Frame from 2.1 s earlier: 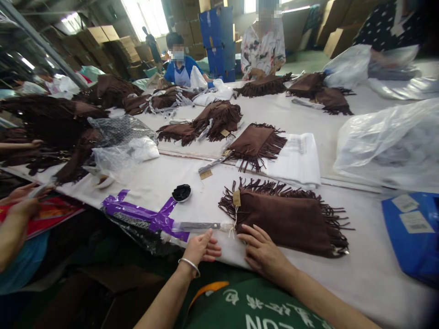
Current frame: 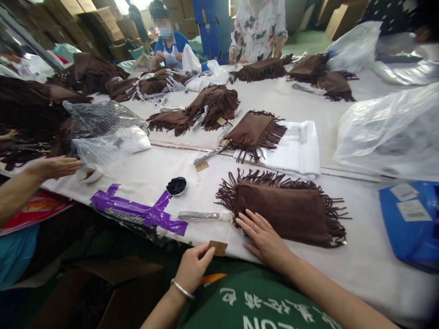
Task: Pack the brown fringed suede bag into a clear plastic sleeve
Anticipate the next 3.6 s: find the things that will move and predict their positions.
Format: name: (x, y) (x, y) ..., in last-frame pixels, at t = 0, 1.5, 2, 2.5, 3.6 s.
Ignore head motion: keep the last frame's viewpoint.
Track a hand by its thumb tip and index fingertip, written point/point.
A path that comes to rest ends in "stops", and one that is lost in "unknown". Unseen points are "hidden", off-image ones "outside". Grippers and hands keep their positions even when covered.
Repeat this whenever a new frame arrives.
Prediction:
brown fringed suede bag: (283, 211) (275, 203) (288, 211) (305, 222) (301, 230)
left hand: (218, 249)/(220, 253) (304, 238)/(319, 231) (302, 243)/(325, 241) (259, 226)/(269, 219) (267, 245)/(269, 256)
right hand: (249, 237)/(239, 218) (372, 263)/(345, 251) (388, 221)/(336, 205) (369, 248)/(382, 229) (266, 249)/(259, 234)

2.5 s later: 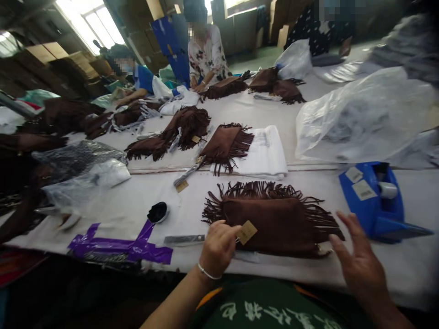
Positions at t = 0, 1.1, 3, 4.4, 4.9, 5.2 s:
brown fringed suede bag: (272, 224) (275, 234) (259, 224) (267, 222) (258, 222) (255, 221)
left hand: (233, 238)/(241, 229) (245, 256)/(251, 266) (207, 207)/(216, 202) (297, 254)/(311, 246) (238, 219)/(245, 209) (208, 206)/(210, 206)
right hand: (327, 236)/(335, 215) (245, 259)/(239, 245) (248, 250)/(231, 242) (332, 211)/(296, 208) (274, 226)/(273, 204) (278, 240)/(267, 220)

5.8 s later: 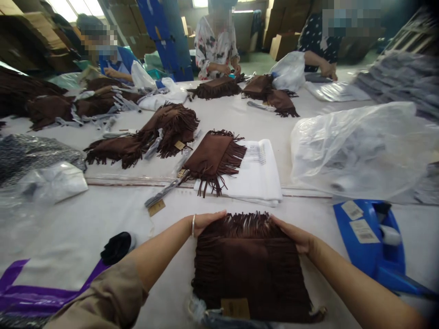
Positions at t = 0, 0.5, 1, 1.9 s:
brown fringed suede bag: (248, 270) (252, 275) (250, 289) (245, 285)
left hand: (226, 212)/(234, 232) (244, 276)/(252, 241) outside/(258, 312) outside/(224, 294)
right hand: (266, 218)/(255, 236) (267, 243)/(255, 244) (324, 314)/(290, 294) (207, 283)/(194, 263)

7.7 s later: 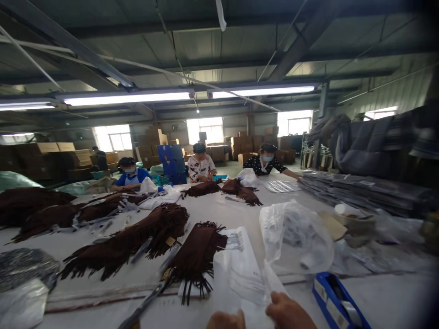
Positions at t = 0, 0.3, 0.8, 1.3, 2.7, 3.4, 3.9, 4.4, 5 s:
clear plastic sleeve: (244, 288) (234, 295) (246, 299) (246, 291) outside outside outside outside (251, 328)
left hand: (236, 320)/(240, 317) (192, 313)/(198, 296) (191, 325)/(185, 306) (220, 286)/(215, 271) outside outside outside outside outside/(166, 307)
right hand: (285, 316)/(272, 321) (290, 306)/(278, 299) (293, 306)/(293, 285) (285, 295)/(286, 290) outside outside unknown

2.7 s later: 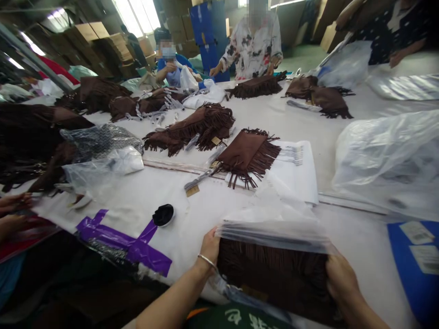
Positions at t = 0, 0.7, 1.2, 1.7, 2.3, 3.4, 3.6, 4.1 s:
brown fringed suede bag: (273, 272) (273, 286) (272, 302) outside hidden (288, 239) (285, 236) (285, 236)
clear plastic sleeve: (273, 222) (273, 266) (273, 281) (304, 310) (341, 258) (287, 264) (280, 258) (278, 249)
left hand: (223, 225)/(230, 223) (212, 271)/(218, 262) (205, 308)/(212, 291) (204, 270)/(205, 243) (210, 231)/(218, 199) (216, 279)/(244, 275) (223, 279)/(251, 278) (256, 284)/(263, 270)
right hand: (323, 240)/(313, 234) (339, 325)/(323, 301) unknown

